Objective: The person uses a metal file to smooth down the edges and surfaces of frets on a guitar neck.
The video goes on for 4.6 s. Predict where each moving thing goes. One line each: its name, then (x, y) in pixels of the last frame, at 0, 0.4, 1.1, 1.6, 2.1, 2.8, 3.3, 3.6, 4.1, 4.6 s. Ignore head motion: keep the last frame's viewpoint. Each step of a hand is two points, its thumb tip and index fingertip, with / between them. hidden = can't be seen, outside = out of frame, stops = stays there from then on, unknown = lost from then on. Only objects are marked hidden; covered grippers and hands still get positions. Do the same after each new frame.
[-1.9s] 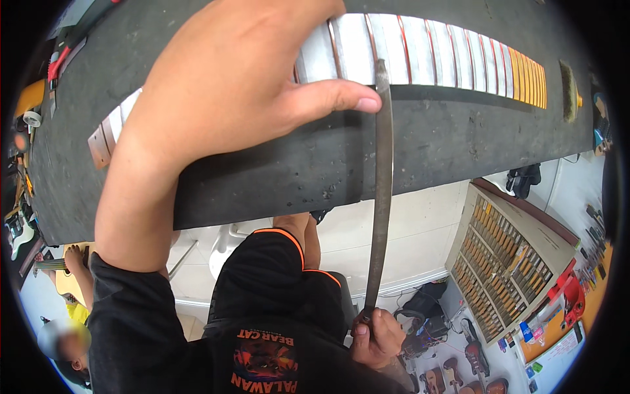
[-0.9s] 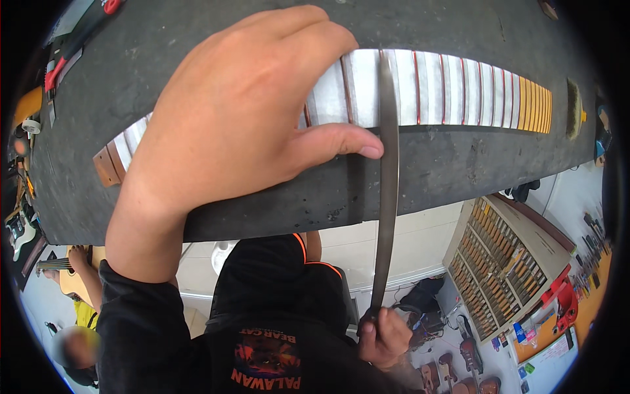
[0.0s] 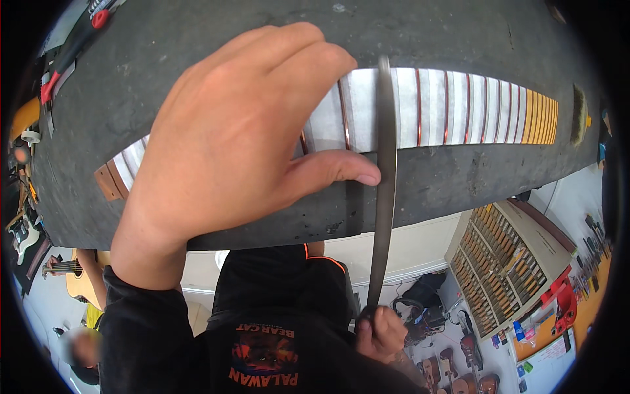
long metal file: (386, 192) (389, 187) (383, 207) (374, 181) (354, 146) (338, 146) (338, 166) (331, 154) (340, 125) (347, 167)
left hand: (328, 173)/(338, 66) (307, 150)/(320, 60) (316, 160)/(333, 68) (333, 177)/(339, 70) (326, 179)/(331, 71) (326, 184)/(304, 68) (333, 186)/(313, 66) (331, 185)/(303, 65) (326, 182)/(303, 64) (334, 182)/(312, 68)
right hand: (362, 318)/(369, 303) (363, 320)/(372, 305) (363, 327)/(372, 312) (365, 315)/(374, 298) (357, 293)/(366, 270) (356, 296)/(368, 267) (363, 308)/(370, 289) (362, 295)/(370, 276) (361, 271)/(372, 238) (365, 310)/(373, 292)

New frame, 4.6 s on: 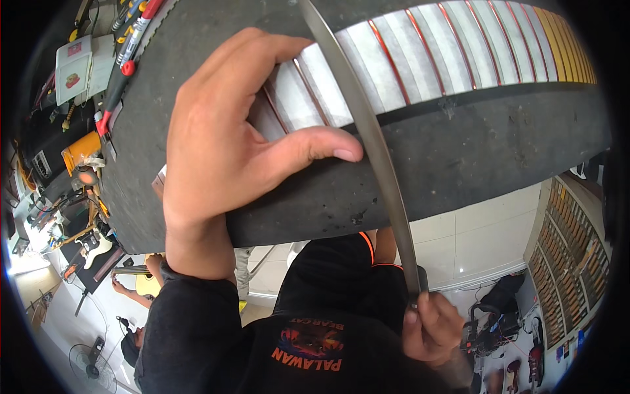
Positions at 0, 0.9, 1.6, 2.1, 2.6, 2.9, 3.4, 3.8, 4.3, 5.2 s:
long metal file: (378, 153) (357, 130) (449, 183) (451, 186) (446, 116) (491, 189) (497, 178) (479, 134) (480, 137) (500, 187)
left hand: (329, 164)/(271, 61) (323, 168)/(266, 64) (357, 146)/(280, 57) (351, 143)/(274, 66) (338, 139)/(278, 71) (345, 157)/(289, 84) (347, 162)/(293, 90) (340, 159)/(287, 93) (335, 158)/(286, 94) (304, 152)/(258, 95)
right hand: (406, 314)/(410, 293) (395, 299)/(400, 265) (421, 326)/(426, 318) (415, 329)/(420, 322) (420, 288)/(425, 269) (419, 321)/(422, 315) (425, 323)/(433, 311) (434, 292)/(447, 269) (433, 297)/(448, 274) (427, 323)/(436, 309)

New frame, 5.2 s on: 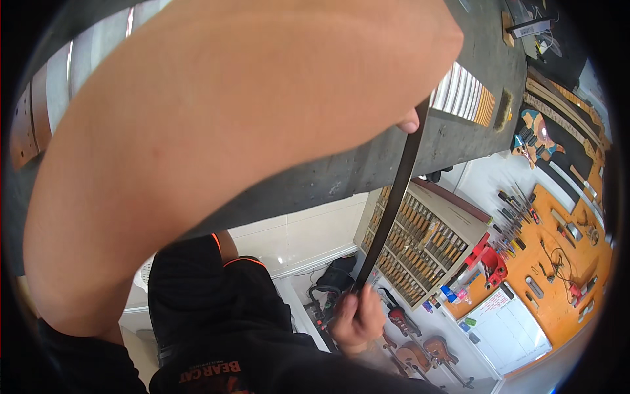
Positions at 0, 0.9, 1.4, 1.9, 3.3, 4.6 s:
long metal file: (404, 177) (409, 170) (403, 177) (450, 152) (416, 145) (377, 177)
left hand: (415, 118)/(367, 41) (408, 104)/(354, 32) (409, 99)/(355, 31) (404, 99)/(349, 32) (417, 126)/(369, 58) (413, 127)/(397, 50)
right hand: (350, 291)/(365, 273) (351, 298)/(364, 281) (349, 296)/(364, 279) (374, 288)/(394, 267) (363, 272)/(379, 253) (342, 299)/(355, 285)

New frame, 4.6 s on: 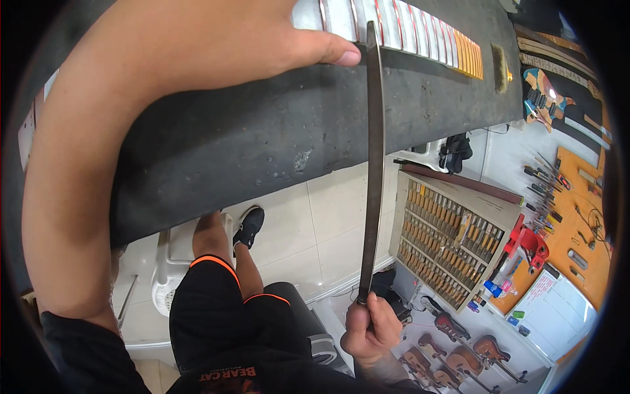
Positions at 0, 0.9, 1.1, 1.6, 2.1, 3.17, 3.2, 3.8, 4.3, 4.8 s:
long metal file: (376, 163) (375, 155) (371, 162) (347, 120) (336, 174) (332, 126) (334, 140) (332, 137) (334, 91) (314, 157)
left hand: (355, 64)/(311, 0) (352, 57)/outside (355, 52)/outside (332, 59)/outside (309, 53)/outside (299, 52)/outside (302, 52)/outside (300, 55)/outside (298, 56)/outside (314, 53)/outside
right hand: (359, 308)/(370, 289) (359, 305)/(367, 288) (360, 310)/(368, 293) (358, 288)/(369, 261) (352, 313)/(361, 296) (349, 290)/(360, 259) (350, 302)/(361, 275) (352, 298)/(363, 271) (354, 236)/(371, 185) (344, 301)/(353, 281)

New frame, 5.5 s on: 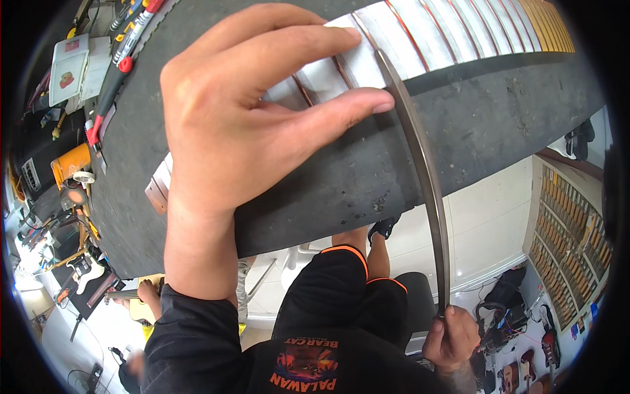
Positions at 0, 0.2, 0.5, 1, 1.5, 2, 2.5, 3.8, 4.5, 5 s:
long metal file: (429, 179) (415, 138) (421, 140) (407, 120) (410, 125) (421, 154) (462, 129) (433, 171) (418, 114) (424, 133)
right hand: (436, 321)/(446, 304) (434, 292)/(447, 262) (436, 297)/(447, 273) (432, 268)/(445, 233) (438, 268)/(448, 234) (438, 307)/(447, 287) (458, 275)/(471, 244) (446, 329)/(455, 310) (442, 273)/(449, 238) (439, 299)/(445, 276)

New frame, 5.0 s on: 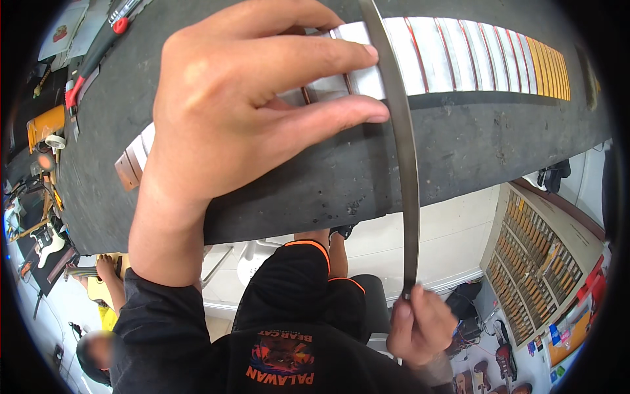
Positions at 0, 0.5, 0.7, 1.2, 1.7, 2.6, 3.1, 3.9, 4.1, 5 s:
long metal file: (405, 146) (410, 177) (404, 129) (406, 148) (444, 165) (406, 133) (406, 174) (410, 164) (405, 130) (409, 179)
right hand: (400, 305)/(409, 284) (396, 325)/(402, 311) (401, 288)/(412, 259) (400, 304)/(410, 283) (411, 326)/(424, 311) (401, 280)/(416, 255) (395, 321)/(403, 309) (396, 318)/(405, 304) (402, 277)/(416, 247) (395, 322)/(405, 309)

